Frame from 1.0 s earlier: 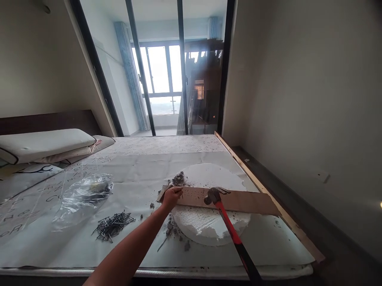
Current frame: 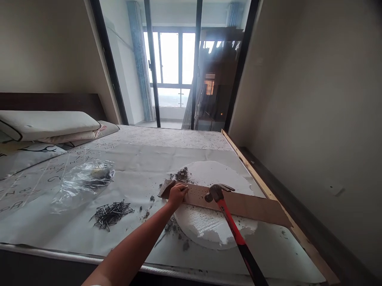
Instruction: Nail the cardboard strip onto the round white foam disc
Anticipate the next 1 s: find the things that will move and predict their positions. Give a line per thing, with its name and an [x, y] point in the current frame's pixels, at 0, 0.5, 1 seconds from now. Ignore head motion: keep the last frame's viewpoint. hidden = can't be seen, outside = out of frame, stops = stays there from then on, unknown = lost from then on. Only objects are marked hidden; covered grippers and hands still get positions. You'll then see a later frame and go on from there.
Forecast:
red and black claw hammer: [225, 219] [218, 210] [219, 197]

